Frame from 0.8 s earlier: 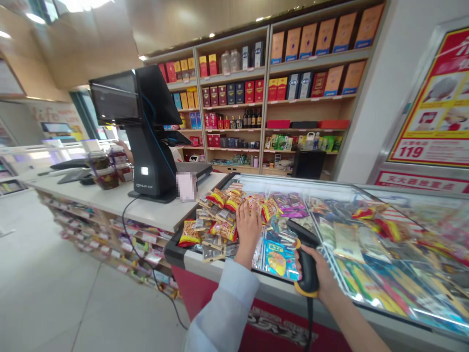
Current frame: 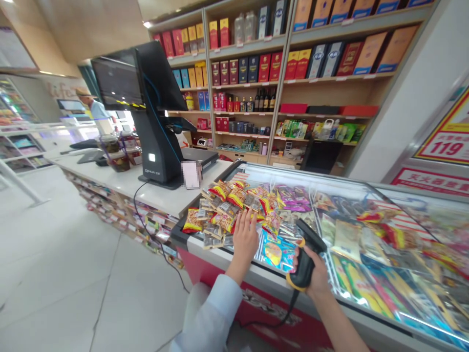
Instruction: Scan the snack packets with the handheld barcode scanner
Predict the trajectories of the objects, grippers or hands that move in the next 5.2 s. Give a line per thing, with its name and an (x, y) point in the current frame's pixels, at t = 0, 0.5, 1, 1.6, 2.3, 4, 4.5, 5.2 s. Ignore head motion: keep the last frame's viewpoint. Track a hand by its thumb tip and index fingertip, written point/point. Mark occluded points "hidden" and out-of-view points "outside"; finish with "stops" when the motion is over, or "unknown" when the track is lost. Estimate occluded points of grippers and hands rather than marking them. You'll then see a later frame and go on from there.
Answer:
black and yellow barcode scanner: (306, 256) (305, 260) (306, 256) (305, 254) (307, 252) outside outside (353, 236)
left hand: (251, 230)/(255, 213) (251, 230)/(256, 216) (250, 227)/(255, 217) (252, 227)/(255, 218) (252, 226)/(254, 218) (395, 248)/(387, 234) (403, 266)/(388, 248) (289, 205)/(285, 199)
right hand: (302, 246)/(299, 245) (300, 247)/(298, 247) (304, 246)/(301, 246) (305, 247)/(302, 246) (308, 246)/(305, 247) outside outside (349, 225)/(346, 228)

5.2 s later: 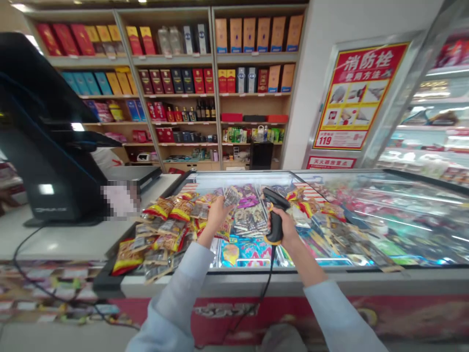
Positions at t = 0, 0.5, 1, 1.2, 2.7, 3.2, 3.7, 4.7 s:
black and yellow barcode scanner: (276, 216) (238, 228) (242, 227) (244, 226) hidden hidden (339, 220) (339, 229)
clear grey-brown snack packet: (231, 198) (211, 203) (207, 204) (205, 203) hidden hidden hidden hidden
left hand: (233, 205)/(230, 200) (213, 209)/(206, 202) (210, 208)/(202, 200) (210, 208)/(198, 197) (297, 197)/(293, 187) (297, 199)/(296, 190) (293, 198)/(293, 189) (305, 202)/(299, 190)
right hand: (271, 208)/(271, 211) (231, 220)/(233, 229) (234, 221)/(236, 231) (237, 221)/(239, 229) unknown

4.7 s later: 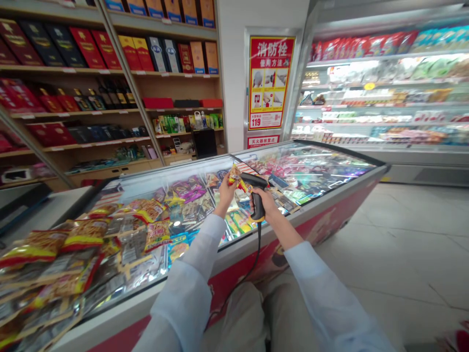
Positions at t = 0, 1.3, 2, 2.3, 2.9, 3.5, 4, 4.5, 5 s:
black and yellow barcode scanner: (256, 197) (232, 207) (234, 206) (233, 207) (216, 208) (172, 242) (173, 243) (219, 207) (271, 184)
yellow and red snack packet: (236, 177) (204, 177) (208, 180) (207, 180) (156, 181) (105, 246) (110, 247) (110, 256) (110, 256)
left hand: (237, 181)/(231, 171) (206, 184)/(199, 173) (210, 186)/(203, 177) (209, 186)/(202, 177) (160, 189)/(152, 178) (119, 253)/(118, 235) (128, 253)/(129, 239) (172, 203)/(171, 191) (241, 170)/(240, 164)
right hand: (252, 190)/(253, 193) (224, 199)/(224, 200) (226, 200)/(229, 204) (226, 200)/(227, 204) (208, 200)/(209, 202) (165, 234)/(168, 239) (167, 235)/(169, 239) (216, 201)/(215, 202) (269, 177)/(269, 182)

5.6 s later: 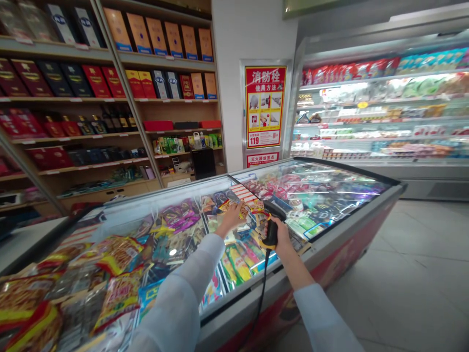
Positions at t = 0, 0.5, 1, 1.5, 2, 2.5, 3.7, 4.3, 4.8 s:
black and yellow barcode scanner: (272, 225) (249, 240) (211, 265) (205, 266) (206, 264) (209, 268) (181, 272) (159, 295) (160, 293)
yellow and red snack packet: (231, 206) (224, 202) (197, 214) (162, 231) (158, 230) (155, 229) outside outside outside
left hand: (245, 221)/(242, 201) (228, 206)/(220, 189) unknown

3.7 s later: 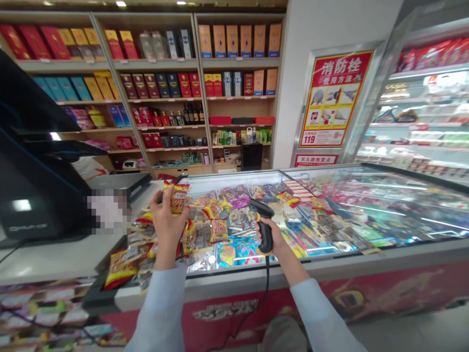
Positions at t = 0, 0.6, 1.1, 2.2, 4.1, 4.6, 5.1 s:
black and yellow barcode scanner: (265, 226) (246, 236) (247, 235) (302, 220) (321, 220) (277, 235) (264, 236)
yellow and red snack packet: (176, 198) (166, 213) (158, 215) stops
yellow and red snack packet: (289, 198) (289, 198) (289, 198) hidden (266, 195) (251, 198) (234, 201)
left hand: (185, 206)/(173, 186) (181, 217)/(175, 205) (186, 230)/(171, 219) (259, 207)/(253, 193) (272, 198)/(262, 189) unknown
right hand: (261, 219)/(259, 223) (242, 229)/(241, 235) (244, 229)/(243, 234) (299, 215)/(296, 215) (318, 212)/(316, 215) (274, 229)/(272, 230) (261, 230)/(259, 231)

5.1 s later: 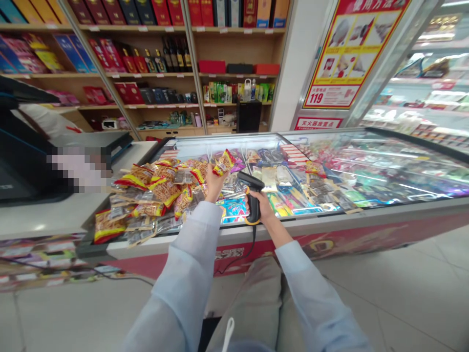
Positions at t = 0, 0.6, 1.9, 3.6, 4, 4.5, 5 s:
yellow and red snack packet: (224, 163) (221, 163) (219, 163) hidden (213, 164) stops

